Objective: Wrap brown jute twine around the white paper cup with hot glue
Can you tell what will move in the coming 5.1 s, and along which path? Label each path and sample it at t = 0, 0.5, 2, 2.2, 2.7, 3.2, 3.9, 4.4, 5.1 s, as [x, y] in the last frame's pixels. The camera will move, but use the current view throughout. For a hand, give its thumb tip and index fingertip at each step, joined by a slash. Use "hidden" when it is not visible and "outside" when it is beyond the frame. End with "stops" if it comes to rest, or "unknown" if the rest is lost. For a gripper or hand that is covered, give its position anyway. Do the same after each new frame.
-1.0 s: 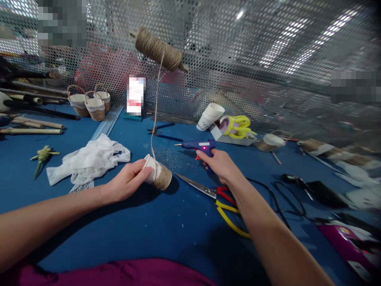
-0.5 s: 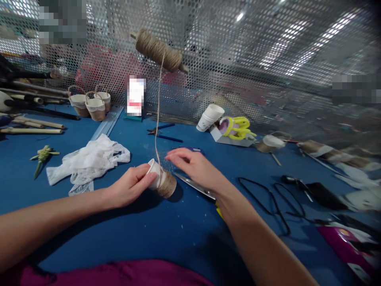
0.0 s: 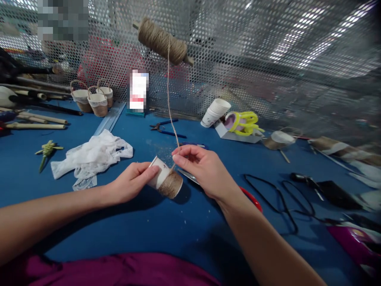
white paper cup partly wrapped in twine: [166, 179] [167, 180] [161, 178] [159, 180] [162, 180] [162, 183] [166, 199] [161, 184] [159, 177]
blue hot glue gun: [199, 147] [199, 147] [199, 147] [199, 147] [199, 147] [199, 147] [199, 147] [199, 147] [211, 151]
brown jute twine strand: [171, 119] [173, 120] [169, 116] [167, 117] [165, 120] [174, 117] [144, 128] stops
left hand: [158, 167]/[156, 181] [157, 171]/[158, 184] [160, 169]/[163, 173] [162, 170]/[162, 174] [162, 177]/[163, 177] [162, 182]/[167, 182] [165, 198]/[171, 196] [164, 175]/[166, 176] [158, 178]/[162, 175]
right hand: [173, 157]/[177, 161] [170, 159]/[173, 163] [168, 160]/[170, 166] [164, 163]/[166, 167] [162, 160]/[160, 158] [174, 108]/[170, 106] [180, 163]/[175, 153] [189, 159]/[187, 154] [204, 160]/[205, 157]

